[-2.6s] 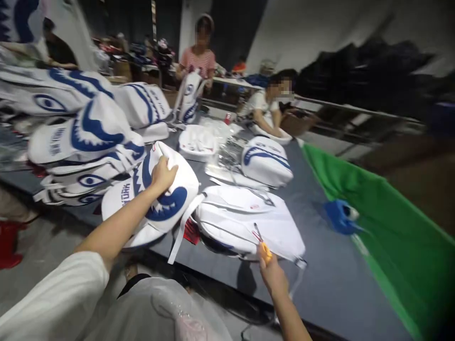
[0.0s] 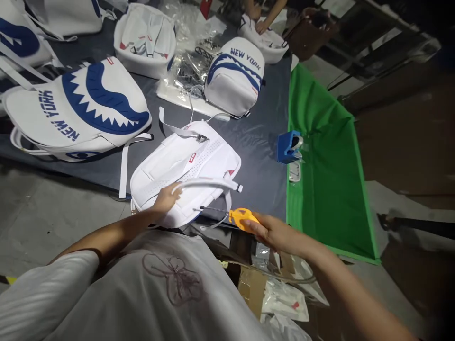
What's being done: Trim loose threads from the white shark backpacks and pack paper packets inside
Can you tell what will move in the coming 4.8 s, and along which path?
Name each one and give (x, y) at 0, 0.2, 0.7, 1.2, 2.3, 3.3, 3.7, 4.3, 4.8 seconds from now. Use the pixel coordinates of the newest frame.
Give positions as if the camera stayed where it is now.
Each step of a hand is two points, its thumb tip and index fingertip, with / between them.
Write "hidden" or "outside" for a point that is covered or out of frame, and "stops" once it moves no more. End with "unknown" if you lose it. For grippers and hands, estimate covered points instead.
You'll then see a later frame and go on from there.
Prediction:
orange thread-trimming tool: (242, 219) (246, 188) (207, 247) (186, 234) (209, 237) (174, 246) (174, 252) (175, 253) (177, 255)
white shark backpack: (185, 174) (191, 173) (191, 174) (192, 177) (208, 167) stops
left hand: (184, 189)/(185, 186) (185, 182)/(188, 189) (153, 169)/(157, 173) (162, 169)/(171, 176) (176, 162)/(189, 170) (156, 219)/(168, 208) (155, 218)/(168, 209) (156, 219)/(169, 209) (166, 220)/(176, 210)
right hand: (253, 206)/(252, 208) (247, 194)/(250, 195) (208, 249)/(209, 251) (184, 236)/(186, 238) (205, 240)/(206, 242) (169, 250)/(171, 251) (170, 254)/(171, 254) (171, 256)/(171, 254) (174, 254)/(173, 254)

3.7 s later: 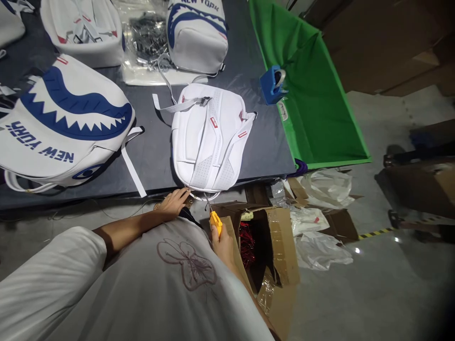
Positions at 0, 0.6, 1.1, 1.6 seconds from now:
left hand: (185, 204)/(192, 191) (186, 204)/(193, 191) (195, 201)/(199, 188) (201, 198)/(202, 191)
right hand: (214, 225)/(213, 225) (215, 226)/(213, 226) (218, 223)/(215, 225) (222, 219)/(218, 222)

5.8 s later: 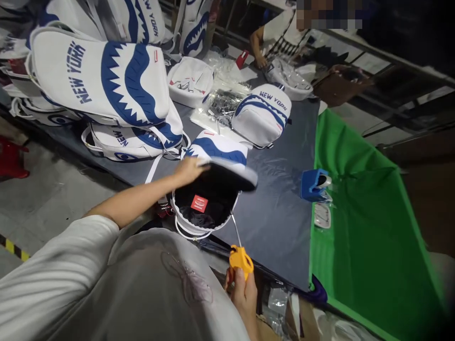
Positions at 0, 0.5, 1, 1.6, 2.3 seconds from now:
orange thread-trimming tool: (241, 260) hidden hidden (225, 215) (222, 210)
white shark backpack: (211, 182) (225, 175) (216, 161) (218, 159) (239, 171)
left hand: (203, 171)/(204, 171) (240, 179)/(237, 184) (229, 153)/(220, 161) (225, 150)/(222, 157) (241, 163)/(227, 166)

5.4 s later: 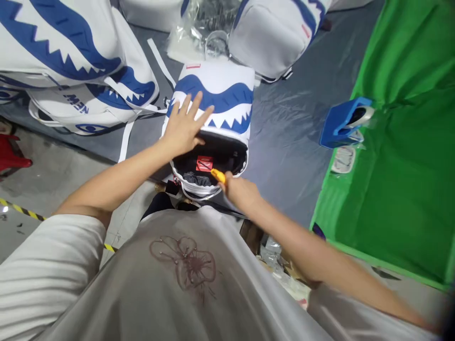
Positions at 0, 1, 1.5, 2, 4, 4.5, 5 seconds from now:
orange thread-trimming tool: hidden hidden (223, 165) (238, 163) hidden hidden hidden
white shark backpack: (211, 125) (195, 96) (202, 85) (200, 89) hidden hidden hidden
white shark backpack: (57, 40) (57, 40) (57, 40) (57, 40) outside (165, 14) (198, 142)
left hand: (208, 134)/(209, 119) (233, 93)/(210, 103) (236, 88)/(217, 97) (232, 80)/(217, 86) outside outside (148, 128)/(140, 119)

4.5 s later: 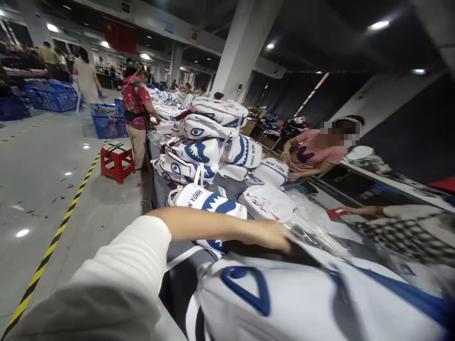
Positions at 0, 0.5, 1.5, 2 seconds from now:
white shark backpack: (313, 298) outside (240, 326) (238, 325)
left hand: (306, 252)/(302, 254) (223, 278)/(219, 260) (210, 274)/(207, 290) outside

